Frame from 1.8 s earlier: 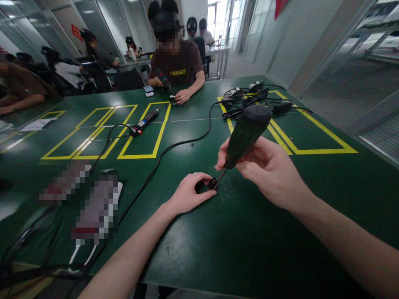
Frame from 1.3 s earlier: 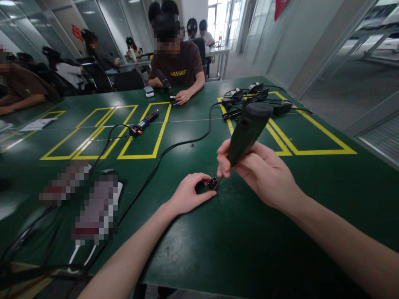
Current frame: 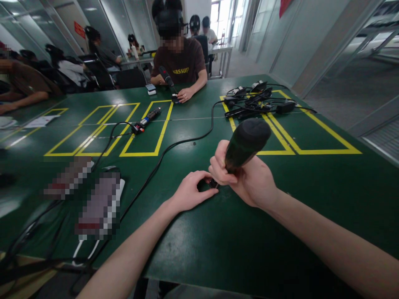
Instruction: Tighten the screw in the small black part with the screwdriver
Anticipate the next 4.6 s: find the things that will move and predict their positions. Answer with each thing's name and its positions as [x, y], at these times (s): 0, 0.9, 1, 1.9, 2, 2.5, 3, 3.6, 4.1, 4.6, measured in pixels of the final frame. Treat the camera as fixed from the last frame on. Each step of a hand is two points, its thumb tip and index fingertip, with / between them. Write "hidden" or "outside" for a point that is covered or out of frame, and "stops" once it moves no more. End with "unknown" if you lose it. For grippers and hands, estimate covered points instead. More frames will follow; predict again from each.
dark green-handled screwdriver: [241, 149] [240, 137] [239, 136] [239, 135] [236, 135] [240, 135] [225, 136] [229, 140] [228, 136] [232, 134]
right hand: [220, 150]/[227, 168] [217, 140]/[231, 160] [214, 141]/[229, 159] [214, 149]/[233, 164] [213, 144]/[226, 162] [240, 146]/[225, 157] [235, 138]/[216, 158] [235, 146]/[216, 168] [232, 143]/[215, 163] [240, 135]/[222, 169]

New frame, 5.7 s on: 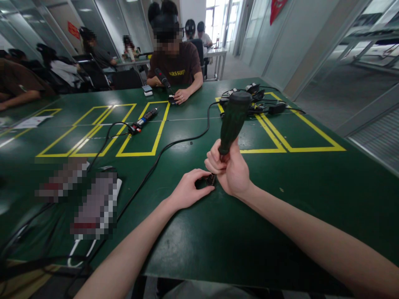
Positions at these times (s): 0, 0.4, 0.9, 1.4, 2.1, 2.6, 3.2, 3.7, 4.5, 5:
dark green-handled screwdriver: [231, 127] [227, 127] [217, 134] [233, 129] [236, 131] [239, 134] [262, 118] [254, 133] [233, 140] [221, 142]
left hand: [214, 188]/[214, 178] [214, 188]/[213, 180] [214, 189]/[213, 182] [215, 188]/[214, 179] [215, 188]/[214, 179] [215, 188]/[214, 179] [212, 187]/[202, 183] [213, 195]/[205, 188] [217, 196]/[205, 186] [218, 198]/[203, 187]
right hand: [235, 130]/[219, 162] [226, 144]/[215, 157] [204, 160]/[206, 165] [214, 156]/[209, 160] [209, 152]/[221, 162] [204, 154]/[222, 164] [217, 137]/[232, 158] [205, 156]/[229, 173] [202, 159]/[222, 167] [204, 170]/[218, 168]

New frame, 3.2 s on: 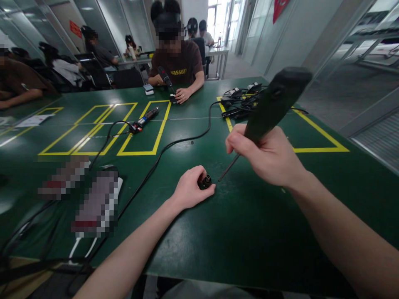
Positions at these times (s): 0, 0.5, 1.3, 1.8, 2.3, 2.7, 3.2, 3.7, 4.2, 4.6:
dark green-handled screwdriver: [266, 117] [258, 132] [235, 140] [223, 141] [225, 143] [224, 143] [224, 140] [224, 140] [217, 146] [199, 146]
left hand: [213, 186]/[203, 183] [214, 195]/[206, 187] [218, 196]/[206, 186] [219, 197]/[203, 187] [219, 197]/[205, 187] [219, 196]/[206, 186] [219, 197]/[206, 186] [219, 197]/[206, 187] [219, 195]/[206, 187] [210, 190]/[204, 190]
right hand: [220, 136]/[234, 158] [207, 155]/[231, 173] [204, 159]/[224, 167] [205, 169]/[220, 168] [208, 173]/[209, 159] [206, 174]/[207, 156] [209, 172]/[206, 153] [210, 172]/[206, 153] [204, 179]/[205, 169] [192, 184]/[194, 184]

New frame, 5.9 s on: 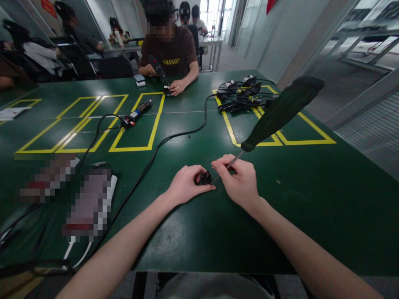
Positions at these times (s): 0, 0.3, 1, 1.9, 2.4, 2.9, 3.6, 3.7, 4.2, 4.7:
dark green-handled screwdriver: [269, 123] [267, 127] [275, 130] [281, 132] [285, 126] [267, 137] [273, 142] [276, 141] [310, 146] [307, 148]
left hand: [216, 189]/[204, 180] [216, 189]/[205, 180] [216, 188]/[207, 173] [212, 186]/[197, 185] [211, 192]/[195, 188] [193, 194]/[186, 186] [185, 187]/[183, 191] [188, 184]/[187, 188] [199, 190]/[202, 190] [202, 189]/[205, 189]
right hand: [213, 162]/[213, 173] [214, 164]/[214, 175] [215, 164]/[215, 176] [216, 163]/[215, 174] [222, 160]/[219, 173] [218, 167]/[216, 179] [216, 168]/[214, 182] [217, 169]/[214, 182] [223, 168]/[219, 182] [222, 169]/[219, 183]

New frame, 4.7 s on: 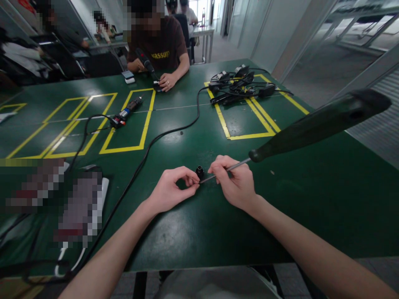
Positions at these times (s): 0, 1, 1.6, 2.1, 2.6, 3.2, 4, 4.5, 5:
dark green-handled screwdriver: [295, 136] [293, 136] [294, 137] [285, 140] [259, 135] [227, 120] [216, 124] [211, 120] [222, 120]
left hand: [195, 186]/[199, 185] [196, 181]/[197, 182] [197, 178]/[196, 178] [197, 177]/[198, 167] [199, 179]/[200, 172] [198, 179]/[199, 175] [202, 180]/[201, 170] stops
right hand: [213, 164]/[210, 178] [212, 161]/[209, 174] [210, 164]/[206, 175] [206, 164]/[202, 174] [200, 164]/[197, 172] [194, 161]/[192, 168] [191, 162]/[201, 167] [194, 163]/[197, 160] [199, 162]/[201, 158]

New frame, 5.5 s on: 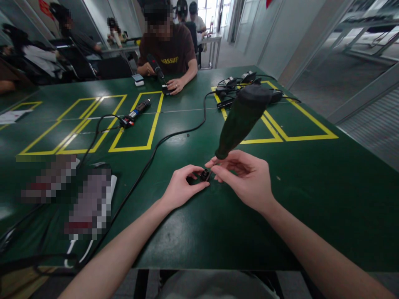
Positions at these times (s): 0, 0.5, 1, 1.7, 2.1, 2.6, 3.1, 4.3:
dark green-handled screwdriver: [236, 126] [243, 128] [239, 134] [243, 125] [236, 124] [238, 130] [234, 124] [297, 118]
right hand: [209, 168]/[211, 164] [213, 167]/[213, 164] [209, 169]/[214, 170] [213, 166]/[209, 167] [212, 166]/[213, 160] [210, 167]/[216, 162] [214, 163]/[212, 160] [245, 151]/[247, 155]

